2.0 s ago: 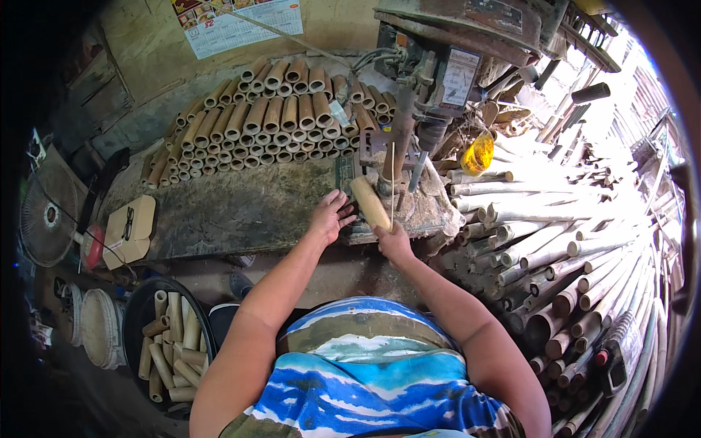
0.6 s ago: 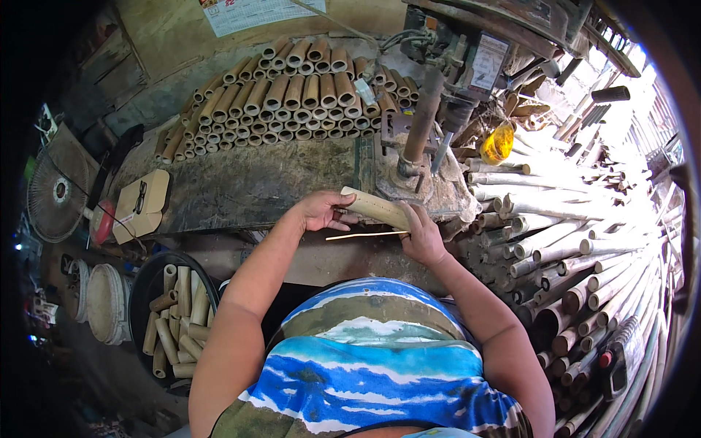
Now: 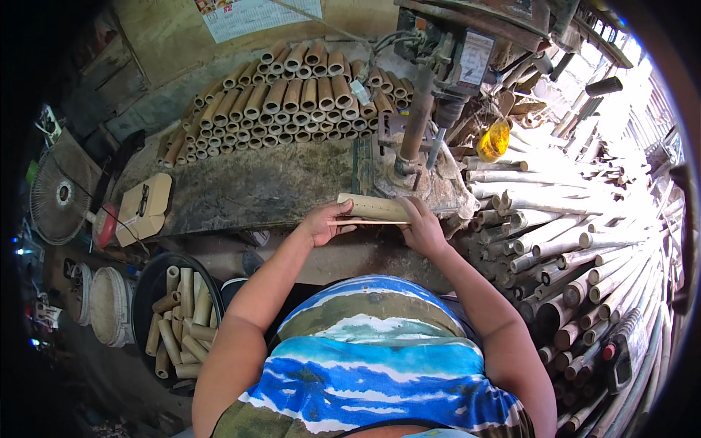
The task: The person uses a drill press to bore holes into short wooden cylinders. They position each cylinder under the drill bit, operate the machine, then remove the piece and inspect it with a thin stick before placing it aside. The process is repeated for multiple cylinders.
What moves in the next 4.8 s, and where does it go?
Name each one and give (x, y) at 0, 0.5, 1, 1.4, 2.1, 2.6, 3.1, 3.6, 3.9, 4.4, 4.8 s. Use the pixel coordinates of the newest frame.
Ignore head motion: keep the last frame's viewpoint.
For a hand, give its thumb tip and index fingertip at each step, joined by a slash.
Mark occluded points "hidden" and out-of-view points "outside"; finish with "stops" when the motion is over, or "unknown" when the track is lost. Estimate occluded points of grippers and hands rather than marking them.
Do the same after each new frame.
pale bamboo cylinder with small holes: (375, 208) (375, 211) (375, 214) (370, 206) (349, 193) (351, 196) stops
thin bamboo stick: (369, 222) (373, 197) (374, 203) (360, 189) (311, 183) (315, 183) (312, 187) (317, 185) (315, 198) (338, 163) (322, 173)
left hand: (349, 202)/(356, 205) (353, 203)/(343, 197) (353, 213)/(352, 198) (356, 211)/(350, 194) (339, 208)/(329, 188) stops
right hand: (405, 225)/(402, 196) (394, 228)/(401, 203) (396, 229)/(398, 203) (391, 215)/(391, 201) (353, 202)/(352, 197) (348, 206)/(354, 205) stops

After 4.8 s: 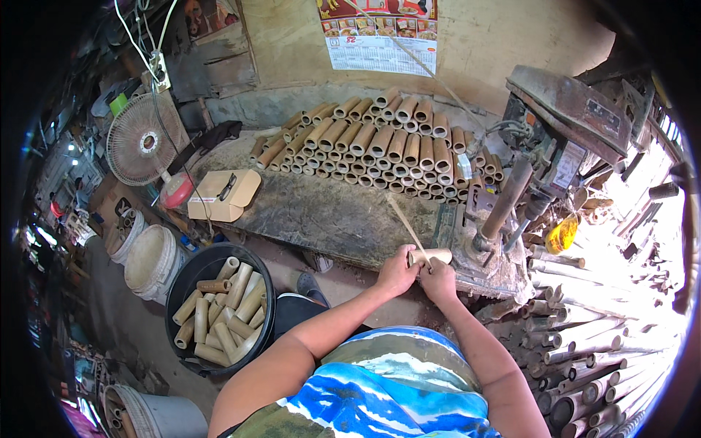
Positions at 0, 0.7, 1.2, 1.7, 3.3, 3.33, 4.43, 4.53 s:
pale bamboo cylinder with small holes: (430, 256) (430, 256) (430, 256) (425, 254) (415, 274) (412, 272) (421, 266) (425, 267)
thin bamboo stick: (409, 228) (449, 232) (449, 230) (446, 229) (449, 237) (448, 237) (449, 229) (453, 227)
left hand: (420, 263)/(411, 248) (420, 257)/(411, 245) (417, 258)/(409, 247) (411, 250)/(403, 242) (424, 290)/(418, 257) (423, 289)/(416, 255) (392, 259)/(404, 265) (391, 258)/(407, 266)
right hand: (426, 265)/(428, 267) (425, 264)/(422, 268) (424, 260)/(420, 266) (421, 263)/(417, 266) (437, 279)/(438, 281) (437, 279)/(439, 282) (436, 276)/(442, 277) (435, 275)/(440, 273)

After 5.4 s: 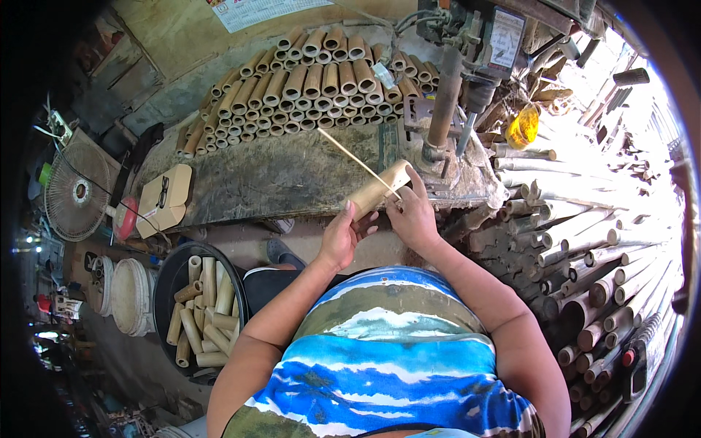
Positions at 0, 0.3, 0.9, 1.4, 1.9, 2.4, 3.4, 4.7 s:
pale bamboo cylinder with small holes: (378, 189) (384, 192) (387, 194) (391, 209) (402, 205) (402, 197) (401, 194) (373, 199)
thin bamboo stick: (359, 163) (367, 162) (370, 164) (440, 161) (424, 173) (437, 170) (442, 172) (383, 149)
left hand: (346, 203)/(364, 199) (356, 205)/(373, 204) (356, 200)/(374, 202) (370, 172)/(377, 189) (376, 181)/(384, 191) (372, 182)/(370, 181) (367, 187)/(359, 183) (374, 175)/(374, 174)
right hand: (392, 204)/(397, 199) (394, 201)/(401, 195) (393, 198)/(395, 185) (426, 203)/(430, 197) (423, 212)/(424, 203) (421, 205)/(416, 205) (423, 202)/(415, 205) (390, 194)/(393, 196)

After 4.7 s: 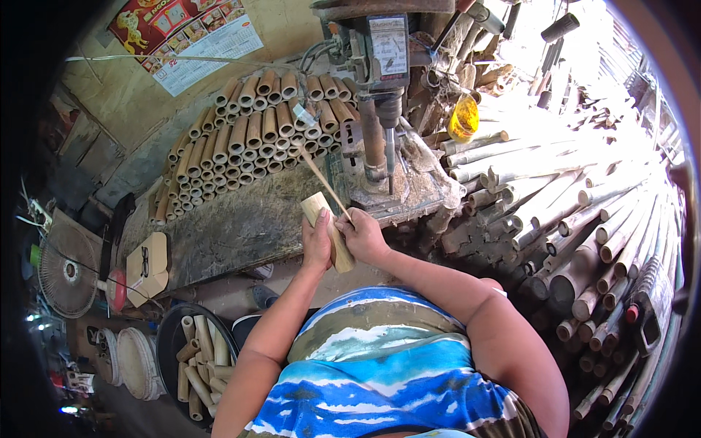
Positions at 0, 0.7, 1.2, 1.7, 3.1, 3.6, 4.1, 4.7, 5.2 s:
pale bamboo cylinder with small holes: (328, 232) (325, 235) (328, 240) (319, 240) (280, 262) (321, 236) (330, 245) (336, 247) (340, 248)
thin bamboo stick: (324, 183) (291, 209) (291, 225) (289, 220) (468, 81) (462, 125) (438, 234) stops
left hand: (322, 210)/(324, 208) (316, 210)/(318, 206) (322, 216)/(328, 213) (310, 213)/(322, 216) (261, 240)/(284, 242) (304, 205)/(329, 211) (312, 209)/(344, 224) (321, 211)/(351, 228) (329, 212)/(357, 231)
right hand: (341, 224)/(345, 225) (335, 225)/(341, 224) (338, 237)/(342, 230) (340, 228)/(347, 222) (451, 94)/(454, 96) (418, 199)/(401, 200) (372, 239)/(363, 237) (376, 243)/(368, 240) (380, 243)/(373, 241)

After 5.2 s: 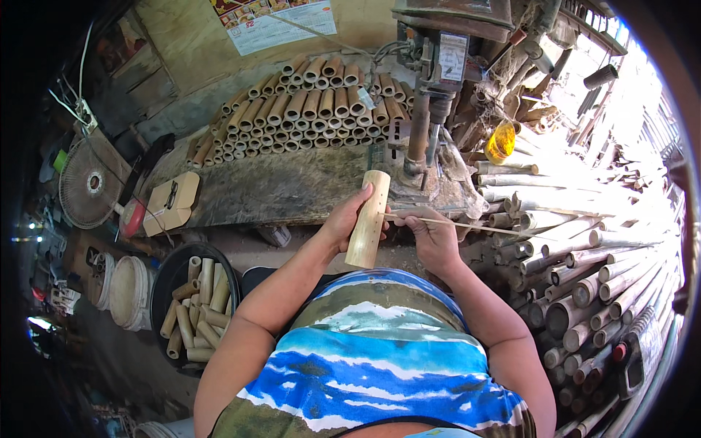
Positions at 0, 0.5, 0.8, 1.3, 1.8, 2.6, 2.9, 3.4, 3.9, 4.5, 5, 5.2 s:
pale bamboo cylinder with small holes: (368, 219) (374, 219) (385, 212) (370, 201) (335, 211) (346, 187) (286, 209) (240, 236) (296, 150) (380, 107) (382, 105) (379, 101)
thin bamboo stick: (460, 224) (461, 217) (464, 217) (475, 197) (446, 165) hidden hidden hidden hidden hidden hidden hidden
left hand: (368, 184)/(387, 208) (383, 189)/(389, 207) (386, 188)/(386, 198) (379, 197)/(367, 194) (325, 199)/(339, 209) (365, 214)/(358, 187) (311, 199)/(300, 188) (245, 232)/(253, 234) (313, 166)/(312, 164) (374, 108)/(377, 119) (375, 112)/(372, 111) (378, 123)/(375, 122)
right hand: (407, 218)/(401, 215) (402, 216)/(396, 216) (407, 214)/(401, 213) (447, 188)/(441, 191) (442, 186)/(448, 195) (460, 217)/(466, 220) (470, 224)/(470, 229) (469, 242)/(472, 249) (469, 255)/(473, 261) (461, 261)/(468, 264) stops

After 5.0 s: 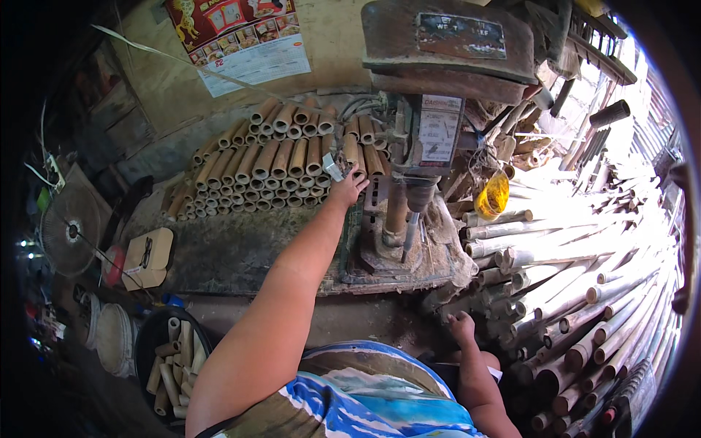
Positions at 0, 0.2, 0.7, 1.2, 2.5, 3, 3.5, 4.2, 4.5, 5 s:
brown bamboo cylinder: (168, 349) (168, 349) (168, 349) (168, 349) (214, 291) (400, 275) (403, 256) (402, 241) (405, 241) (411, 243)
left hand: (352, 164)/(350, 162) (355, 180)/(352, 176) (170, 309)/(162, 307) (192, 361)/(184, 360) (195, 289)/(194, 279) (406, 269)/(402, 243) (411, 251)/(407, 221) (412, 235)/(404, 209) (415, 232)/(407, 206) (421, 234)/(412, 209)
right hand: (448, 317)/(455, 321) (450, 318)/(457, 323) (450, 319)/(454, 321) (450, 323)/(456, 324) (368, 325)/(378, 308) (399, 270)/(408, 253) (409, 254)/(416, 238) (408, 242)/(416, 225) (411, 239)/(420, 221) (418, 242)/(425, 227)

